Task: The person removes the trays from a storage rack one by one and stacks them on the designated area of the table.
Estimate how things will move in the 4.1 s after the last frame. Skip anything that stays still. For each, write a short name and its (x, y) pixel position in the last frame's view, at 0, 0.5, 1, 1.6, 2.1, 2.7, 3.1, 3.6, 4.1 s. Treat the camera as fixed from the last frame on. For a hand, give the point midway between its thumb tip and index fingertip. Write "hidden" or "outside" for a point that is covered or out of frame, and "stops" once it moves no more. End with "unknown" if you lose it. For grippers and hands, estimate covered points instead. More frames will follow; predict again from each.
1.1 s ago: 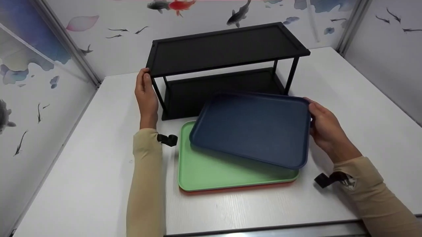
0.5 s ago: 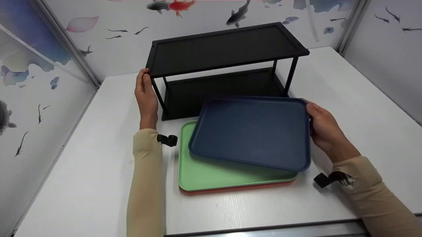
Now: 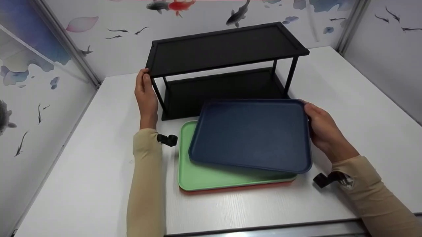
dark blue tray: (253, 135) (252, 139) (251, 141) (251, 144) (246, 145) (241, 146) (239, 147) (238, 148) (236, 149)
right hand: (303, 104) (300, 104) (297, 106) (294, 111) (290, 111) (286, 114) (287, 116) (285, 121) (283, 123)

